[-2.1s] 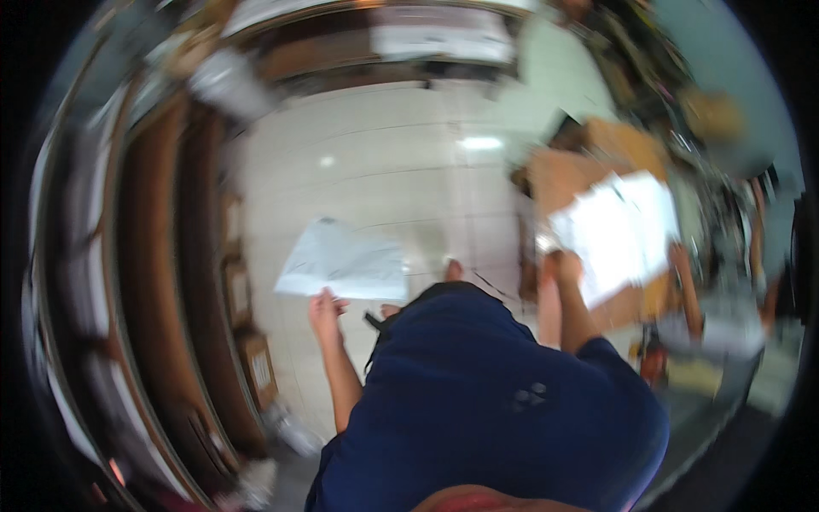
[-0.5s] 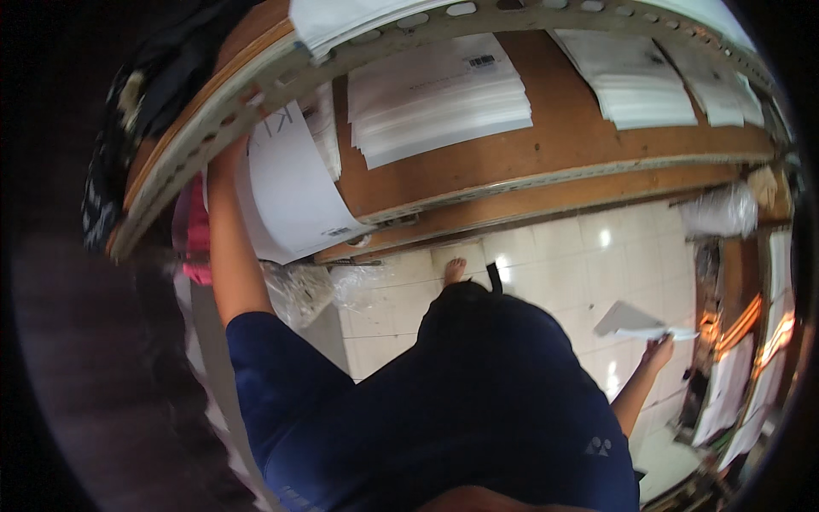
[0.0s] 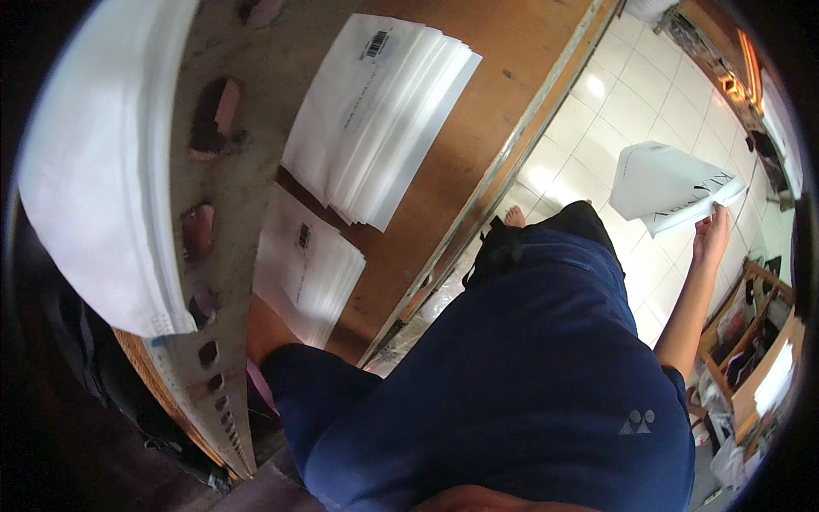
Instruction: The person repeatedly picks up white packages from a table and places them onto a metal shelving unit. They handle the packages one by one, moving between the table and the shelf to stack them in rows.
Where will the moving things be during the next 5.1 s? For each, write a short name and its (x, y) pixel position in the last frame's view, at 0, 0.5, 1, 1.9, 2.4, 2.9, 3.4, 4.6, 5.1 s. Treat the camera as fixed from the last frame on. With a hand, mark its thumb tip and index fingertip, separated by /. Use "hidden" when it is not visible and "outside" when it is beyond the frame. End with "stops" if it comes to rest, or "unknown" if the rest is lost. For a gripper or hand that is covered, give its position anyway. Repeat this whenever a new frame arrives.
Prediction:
white KLAMBY mailer bag: (292, 262) (273, 289) (273, 289) hidden hidden hidden hidden hidden hidden
white KLAMBY mailer bag: (669, 187) (703, 236) (731, 296) (780, 250) hidden hidden hidden hidden hidden
left hand: (208, 207)/(201, 203) (288, 222)/(298, 207) (665, 252)/(662, 241) (780, 259)/(771, 264) unknown
right hand: (716, 204)/(713, 199) (725, 269)/(724, 265) (741, 306)/(743, 301) (775, 282)/(773, 286) unknown

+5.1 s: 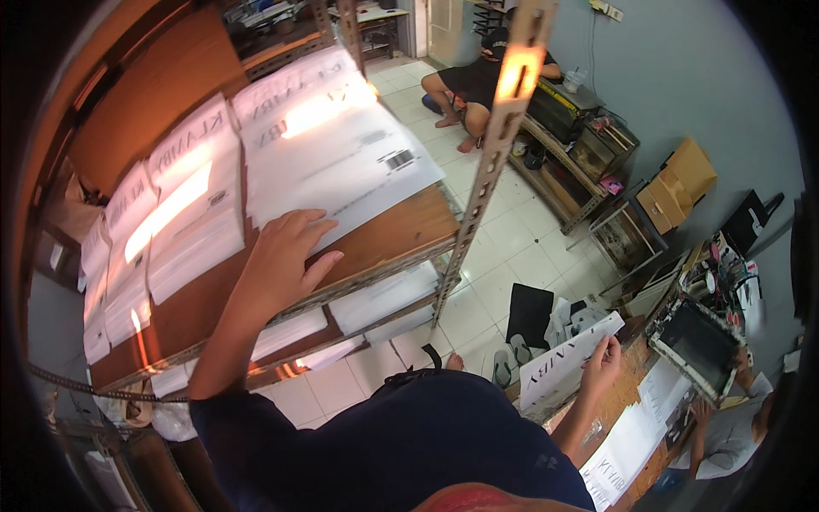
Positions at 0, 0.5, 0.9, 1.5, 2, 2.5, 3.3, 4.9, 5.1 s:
white KLAMBY mailer bag: (566, 365) (495, 387) (477, 429) (481, 465) (464, 476) (358, 457) (208, 285) (195, 214) (195, 214)
white KLAMBY mailer bag: hidden hidden hidden (603, 492) (603, 492) (609, 464) (541, 448) (466, 392) (466, 402)
left hand: (334, 256)/(330, 225) (321, 318)/(300, 280) (444, 438)/(450, 423) (460, 446)/(457, 442) (424, 451)/(425, 442) (298, 446)/(293, 436) (152, 195)/(148, 196) (232, 191)/(246, 198) (222, 214)/(241, 214)
right hand: (605, 338)/(602, 336) (550, 382)/(546, 377) (494, 406)/(490, 405) (508, 506)/(500, 507) (552, 507)/(547, 505) (588, 503)/(600, 500) (538, 460)/(544, 458) (498, 417)/(504, 415) (496, 428)/(503, 426)

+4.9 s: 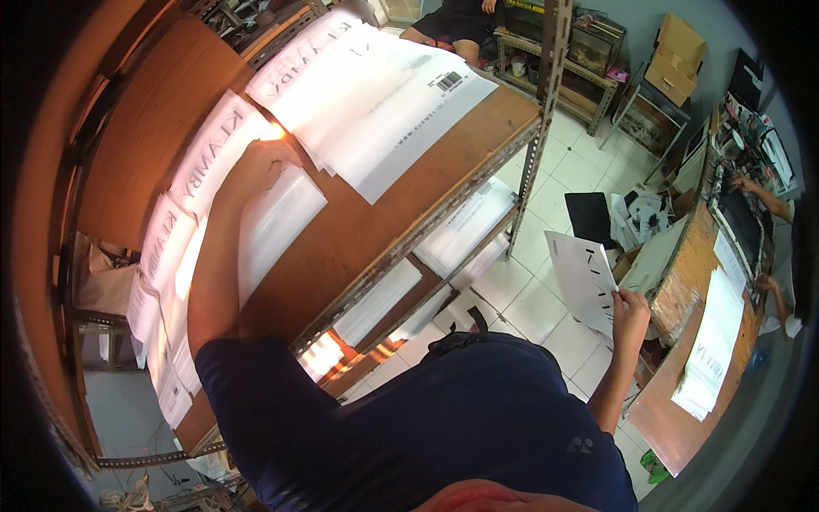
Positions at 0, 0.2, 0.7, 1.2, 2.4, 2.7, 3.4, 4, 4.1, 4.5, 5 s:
white KLAMBY mailer bag: (582, 282) (584, 289) (586, 346) (601, 375) (465, 395) (362, 427) (212, 349) (181, 264) (182, 265) (187, 297) (187, 297)
white KLAMBY mailer bag: hidden hidden hidden (724, 378) (696, 320) (660, 363) (543, 348) (539, 285) (537, 282) (531, 284) (519, 322)
left hand: (278, 164)/(295, 165) (279, 179)/(301, 171) (593, 371)/(589, 369) (612, 389)/(605, 396) (410, 430)/(409, 424) (303, 452)/(302, 446) (171, 282)/(171, 283) (147, 218)/(143, 219) (157, 212)/(156, 213) (158, 217)/(150, 211) (250, 424)/(248, 416)
right hand: (619, 296)/(623, 293) (622, 309)/(626, 305) (604, 386)/(604, 378) (604, 412)/(610, 407) (677, 361)/(679, 358) (657, 342)/(660, 339) (572, 310)/(573, 316) (558, 269)/(557, 276) (560, 268)/(559, 277) (556, 267)/(556, 273) (542, 304)/(541, 313)

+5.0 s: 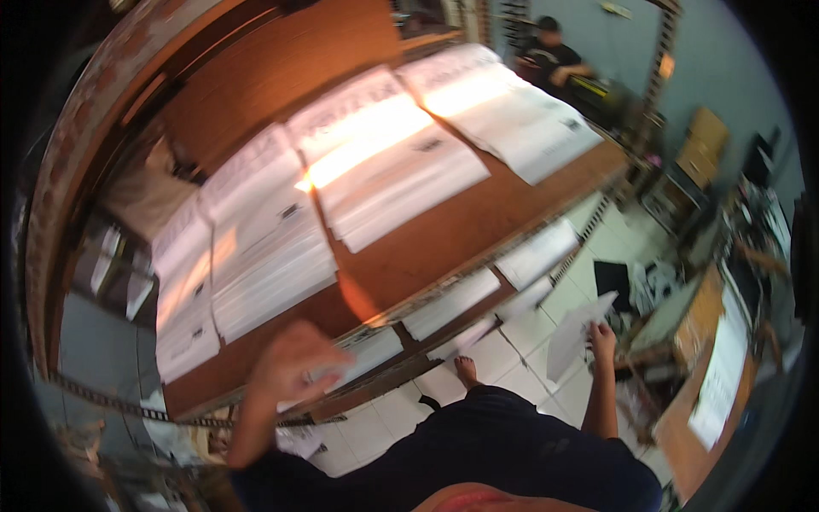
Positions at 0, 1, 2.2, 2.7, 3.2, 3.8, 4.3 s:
white KLAMBY mailer bag: (576, 335) (608, 423) (313, 448) (201, 332) (196, 263) (200, 286) (200, 286)
white KLAMBY mailer bag: hidden (731, 404) (695, 381) (600, 395) (572, 395) (564, 391) (571, 389)
left hand: (343, 367)/(348, 354) (559, 404)/(555, 403) (195, 392)/(185, 390) (170, 270)/(163, 272) (172, 213)/(166, 211) (220, 224)/(200, 196) (215, 235)/(192, 207)
right hand: (594, 323)/(592, 332) (633, 411)/(624, 409) (688, 395)/(689, 392) (619, 378)/(623, 375) (602, 395)/(602, 391) (598, 390)/(599, 387) (605, 383)/(604, 381)

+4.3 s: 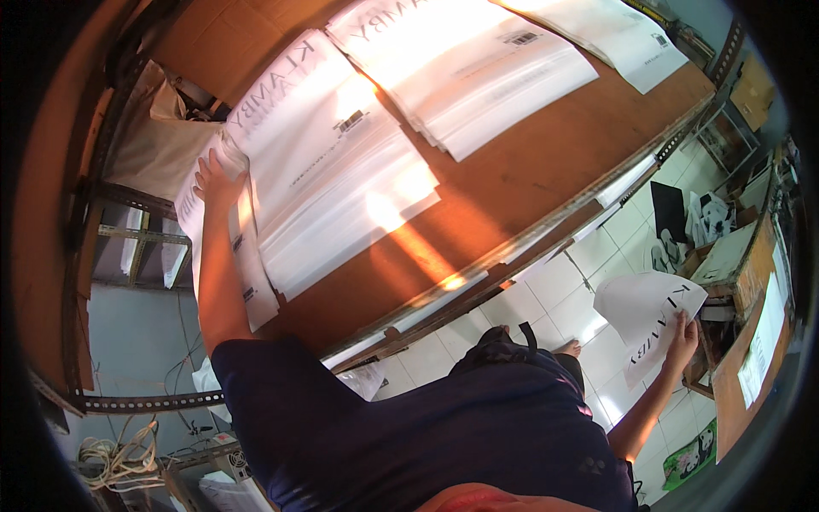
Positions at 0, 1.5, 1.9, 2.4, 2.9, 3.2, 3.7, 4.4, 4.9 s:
white KLAMBY mailer bag: (648, 317) (735, 303) (716, 296) (702, 212) (639, 153) stops
white KLAMBY mailer bag: hidden (764, 347) (756, 329) (744, 292) (743, 278) (732, 272) (727, 269) (732, 260) (738, 244)
left hand: (242, 173)/(209, 150) (674, 269)/(670, 264) (639, 254)/(632, 249) (602, 160)/(589, 156) (551, 128)/(547, 120) (539, 143)/(538, 131) (545, 139)/(549, 123) (648, 138)/(649, 125) (724, 283)/(731, 263)
right hand: (683, 315)/(681, 312) (750, 367)/(755, 371) (749, 379)/(754, 369) (755, 332)/(758, 328) (759, 295)/(761, 304) (755, 290)/(756, 299) (749, 287)/(751, 299) (748, 277)/(749, 289) (735, 257)/(725, 261)

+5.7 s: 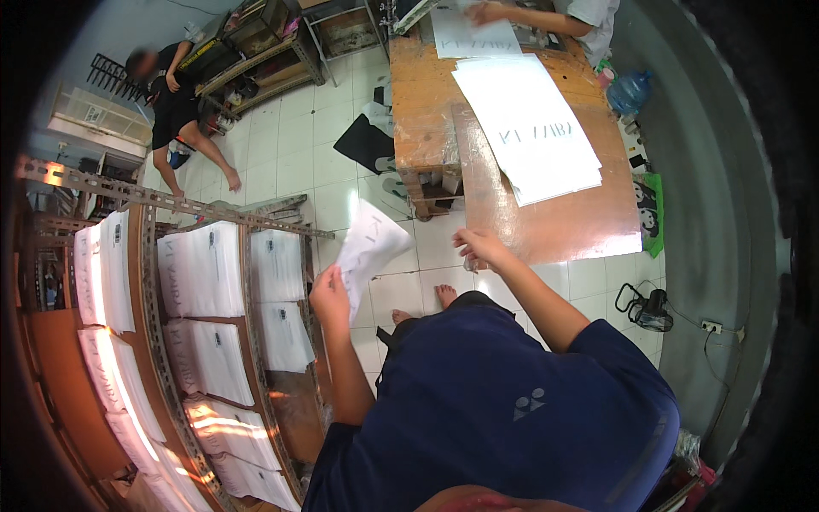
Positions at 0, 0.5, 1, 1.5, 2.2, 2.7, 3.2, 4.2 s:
white KLAMBY mailer bag: (369, 253) (332, 280) (269, 356) (234, 362) (225, 357) (208, 357) stops
white KLAMBY mailer bag: (527, 125) (527, 125) (444, 131) (381, 204) (335, 257) (307, 257) (282, 267) (351, 313)
left hand: (336, 271)/(335, 266) (283, 311)/(282, 309) (231, 380)/(229, 380) (193, 372)/(191, 375) (191, 363)/(183, 358) (212, 328)/(210, 315) (297, 299)/(264, 269) (323, 323)/(328, 319)
right hand: (459, 229)/(455, 241) (531, 150)/(545, 135) (508, 165)/(498, 147) (395, 194)/(405, 180) (340, 231)/(354, 218) (315, 250)/(322, 240) (286, 255)/(296, 248) (502, 228)/(512, 255)

